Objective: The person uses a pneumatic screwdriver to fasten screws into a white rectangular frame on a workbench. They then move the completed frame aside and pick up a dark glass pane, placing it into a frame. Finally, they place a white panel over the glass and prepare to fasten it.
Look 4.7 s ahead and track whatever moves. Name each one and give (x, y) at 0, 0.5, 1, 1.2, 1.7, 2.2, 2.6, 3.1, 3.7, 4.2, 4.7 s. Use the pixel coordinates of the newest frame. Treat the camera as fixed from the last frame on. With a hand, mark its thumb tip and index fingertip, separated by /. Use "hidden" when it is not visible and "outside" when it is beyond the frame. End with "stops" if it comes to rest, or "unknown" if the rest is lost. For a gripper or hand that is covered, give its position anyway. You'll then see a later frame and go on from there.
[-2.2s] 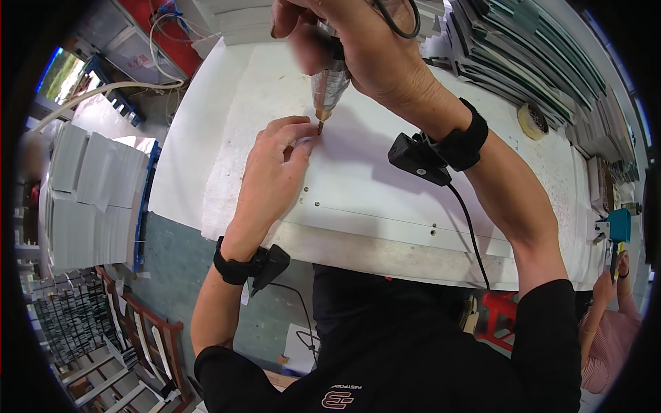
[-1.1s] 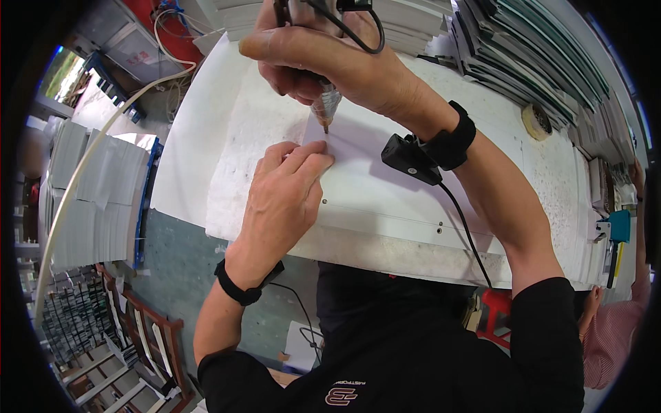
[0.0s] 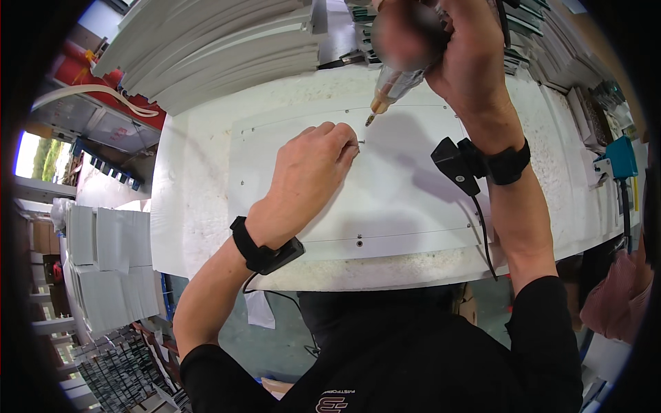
pneumatic screwdriver: (415, 57) (430, 64) (427, 64) (425, 66) (229, 81) (216, 92) (221, 89) (220, 99) (191, 169) (199, 168) (194, 165)
small metal screw: (358, 142) (324, 166) (332, 168) (332, 173) (231, 156) (228, 144) (210, 150) (209, 157) hidden hidden hidden
left hand: (351, 151)/(348, 145) (317, 170)/(312, 163) (326, 173)/(321, 164) (322, 175)/(323, 166) (244, 161)/(253, 148) (234, 148)/(248, 137) (231, 146)/(240, 129) (228, 145)/(238, 130) (174, 238)/(148, 218) (189, 221)/(179, 212) (272, 195)/(262, 168)
right hand: outside outside outside outside (115, 46)/(146, 77) (129, 83)/(152, 95) (141, 79)/(163, 96) (140, 102)/(163, 111) (183, 205)/(173, 202) (238, 117)/(204, 102) (506, 151)/(506, 139)

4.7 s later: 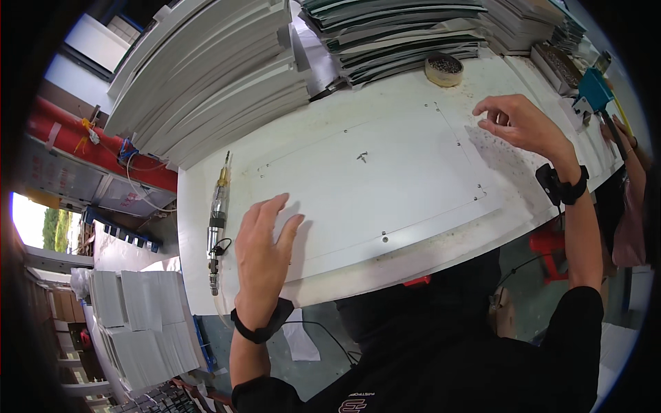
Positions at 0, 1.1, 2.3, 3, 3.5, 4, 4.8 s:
white framed mirror with screwed backing: (367, 180) (367, 180) (367, 180) (385, 181) (450, 226) (448, 224) (546, 294)
left hand: (295, 218)/(281, 195) (351, 161)/(352, 153) (305, 169)/(300, 161) (284, 237)/(267, 219) (325, 227)/(316, 200) (320, 225)/(308, 200) (511, 218)/(496, 181)
right hand: (487, 125)/(484, 114) (529, 167)/(524, 167) (533, 153)/(524, 157) (490, 208)/(495, 180) (530, 235)/(521, 248) (523, 252)/(506, 246) (548, 331)/(540, 319)

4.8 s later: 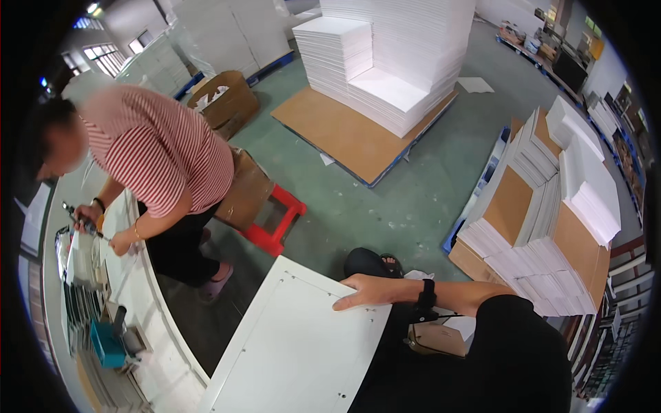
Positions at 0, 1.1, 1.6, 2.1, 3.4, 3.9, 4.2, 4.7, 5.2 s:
white framed mirror with screwed backing: (299, 346) (410, 109) (402, 88) (392, 83) (403, 79) stops
small white foam sheet: (573, 126) (573, 126) (573, 126) (573, 126) (573, 126) (573, 126) (578, 130) (582, 123) (484, 114)
left hand: outside (356, 156)/(360, 161) (378, 105)/(378, 109) (375, 97)/(376, 101) (384, 107)/(382, 111) (530, 87)/(528, 87) (560, 107)/(558, 101) (562, 104)/(559, 95) (474, 109)/(471, 115)
right hand: (336, 310)/(331, 305) (478, 133)/(473, 115) (449, 117)/(441, 127) (429, 104)/(425, 115) (431, 111)/(429, 120) (501, 138)/(496, 141) (562, 128)/(558, 135) (573, 120)/(573, 124) (519, 140)/(518, 138)

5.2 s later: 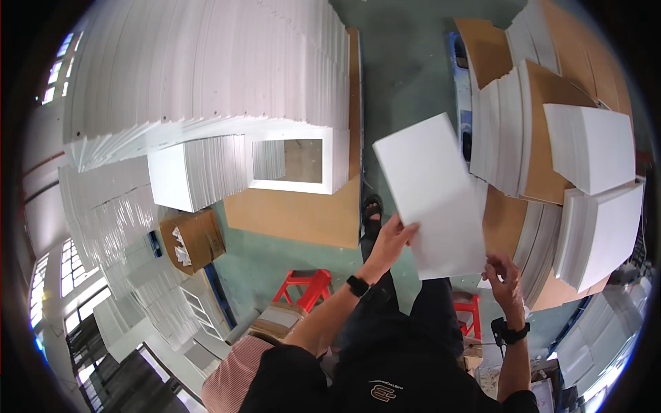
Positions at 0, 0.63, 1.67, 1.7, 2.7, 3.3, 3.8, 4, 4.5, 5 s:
small white foam sheet: (432, 196) (289, 164) (290, 159) (290, 159) (290, 159) (290, 159) hidden hidden hidden hidden
large white foam sheet: (611, 233) (611, 233) (611, 233) (611, 233) (610, 252) (420, 216) (286, 172) (285, 164) (290, 160) (292, 158)
left hand: (413, 223)/(414, 219) (287, 176)/(292, 182) (387, 201)/(381, 178) (410, 212)/(409, 187) (598, 238)/(598, 224) (391, 245)/(393, 239) (286, 194)/(291, 196) (286, 185)/(290, 188) (288, 180)/(292, 184) (290, 181)/(295, 180)
right hand: (488, 267)/(489, 258) (416, 275)/(419, 264) (450, 270)/(453, 262) (460, 272)/(463, 264) (578, 305)/(578, 299) (504, 293)/(508, 279) (446, 279)/(445, 268) (435, 278)/(435, 268) stops

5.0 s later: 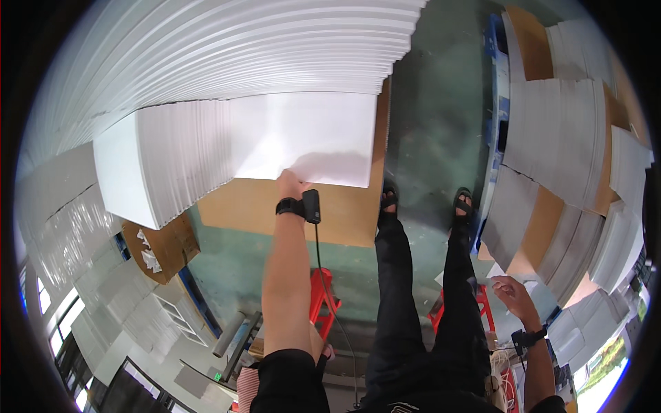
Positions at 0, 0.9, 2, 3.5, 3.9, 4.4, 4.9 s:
large white foam sheet: (304, 136) (294, 147) hidden hidden hidden hidden hidden
left hand: (291, 168)/(295, 167) (385, 305)/(388, 307) (477, 362)/(477, 357) outside outside outside outside
right hand: (497, 291)/(495, 281) (507, 269)/(502, 257) (407, 394)/(402, 388) outside outside outside outside

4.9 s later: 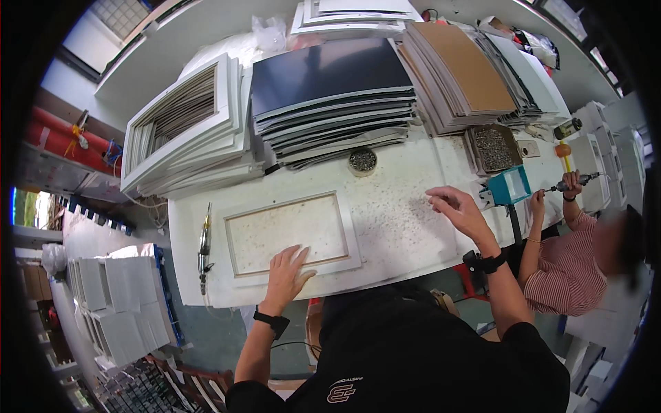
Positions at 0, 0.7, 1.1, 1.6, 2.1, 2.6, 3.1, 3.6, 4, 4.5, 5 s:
dark glass pane: (330, 72) (330, 72) (339, 73) (342, 74) (337, 81) (337, 82) (333, 66) (332, 59) (364, 52) (441, 154) (466, 194)
thin white separator paper: hidden hidden hidden hidden (351, 95) (351, 95) (351, 95) (351, 95) (351, 95) (322, 196) (318, 263)
left hand: (310, 269)/(306, 246) (278, 110)/(257, 98) (296, 113)/(273, 99) (295, 114)/(276, 97) (351, 124)/(343, 97) (396, 116)/(393, 92) (397, 113)/(393, 90) (324, 70)/(334, 78) (378, 100)/(392, 114) (328, 206)/(300, 184) (337, 276)/(316, 246)
right hand: (436, 200)/(430, 192) (410, 76)/(410, 76) (420, 79)/(420, 78) (420, 81)/(421, 88) (422, 74)/(426, 84) (420, 76)/(428, 83) (404, 58)/(414, 68) (409, 46)/(415, 53) (471, 77)/(460, 76) (513, 195)/(502, 185) (525, 235)/(517, 224)

